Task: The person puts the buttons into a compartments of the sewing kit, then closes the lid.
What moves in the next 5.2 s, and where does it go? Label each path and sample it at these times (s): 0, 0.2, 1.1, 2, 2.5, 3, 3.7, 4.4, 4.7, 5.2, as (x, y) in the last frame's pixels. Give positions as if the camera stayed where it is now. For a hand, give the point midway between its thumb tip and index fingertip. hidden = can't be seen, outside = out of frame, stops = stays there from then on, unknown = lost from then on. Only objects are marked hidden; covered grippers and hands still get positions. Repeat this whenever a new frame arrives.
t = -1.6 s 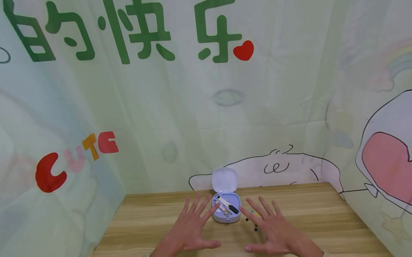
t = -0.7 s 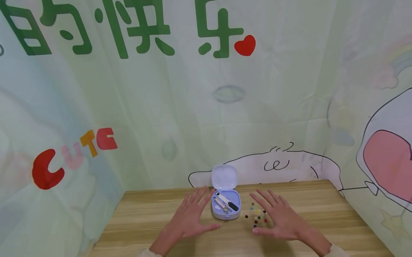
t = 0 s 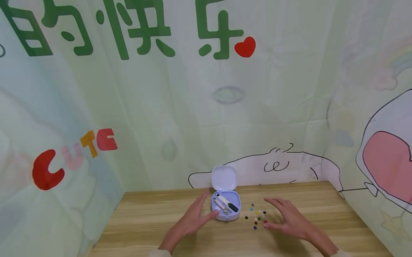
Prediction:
pink button: (265, 221) (265, 221) (265, 221) (265, 220) (262, 213) (247, 197) (231, 193) stops
right hand: (255, 209) (256, 213) (255, 220) (255, 220) (254, 211) (239, 195) (224, 191) (242, 194) (251, 202) (255, 211)

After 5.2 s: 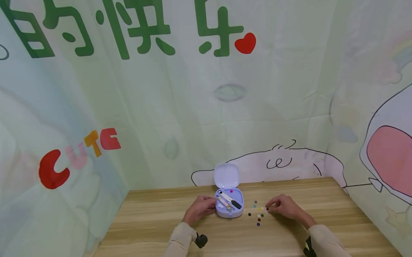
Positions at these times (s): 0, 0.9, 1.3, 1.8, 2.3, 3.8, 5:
dark navy button: (267, 208) (268, 209) (263, 204) (254, 197) (243, 193) (238, 195) (238, 195)
right hand: (258, 208) (259, 209) (255, 202) (246, 195) (235, 191) (245, 198) (248, 202)

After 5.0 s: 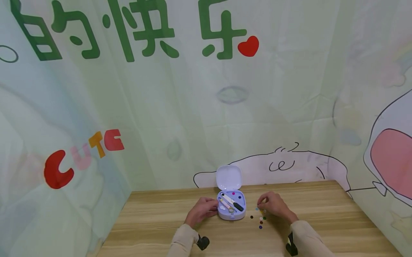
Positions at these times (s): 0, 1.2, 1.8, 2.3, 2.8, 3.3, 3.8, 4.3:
gray-brown button: (258, 205) (245, 195) (236, 198) stops
right hand: (250, 205) (237, 193) (233, 189) (243, 195) (254, 206) (258, 213) stops

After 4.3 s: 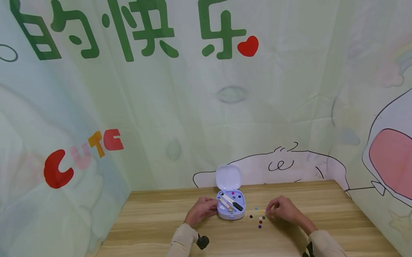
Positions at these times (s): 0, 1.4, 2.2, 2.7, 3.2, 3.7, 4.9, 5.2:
pale pink button: (266, 213) (243, 194) hidden hidden hidden hidden hidden hidden
yellow button: (264, 211) (264, 211) (264, 211) (264, 211) (264, 210) (264, 209) (244, 196) hidden
right hand: (258, 211) (234, 193) (248, 198) (255, 209) (255, 210) (256, 207) (236, 195) (235, 193)

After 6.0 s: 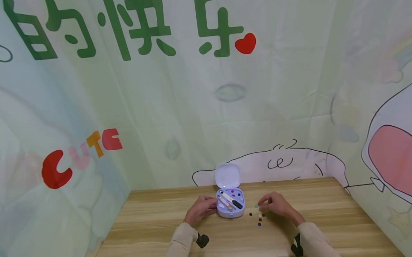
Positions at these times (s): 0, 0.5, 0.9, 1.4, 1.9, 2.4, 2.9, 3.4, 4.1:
golden yellow button: (260, 208) (260, 208) (261, 207) (260, 206) (253, 200) (243, 194) (236, 194) stops
right hand: (250, 204) (252, 207) (252, 208) (252, 204) (245, 198) (234, 193) (227, 186) (235, 189) (247, 201)

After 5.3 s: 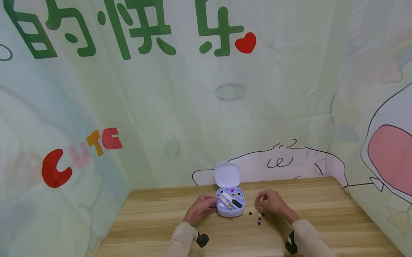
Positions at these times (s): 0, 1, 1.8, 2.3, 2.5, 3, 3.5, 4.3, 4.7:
light blue button: (256, 204) (243, 194) (236, 196) stops
dark green button: (263, 215) (263, 215) (263, 215) (263, 215) (263, 215) (263, 215) (262, 214) (260, 208) (252, 202)
right hand: (248, 202) (233, 193) (235, 190) (247, 198) (249, 203) (253, 212) (254, 212) (252, 206) (244, 200)

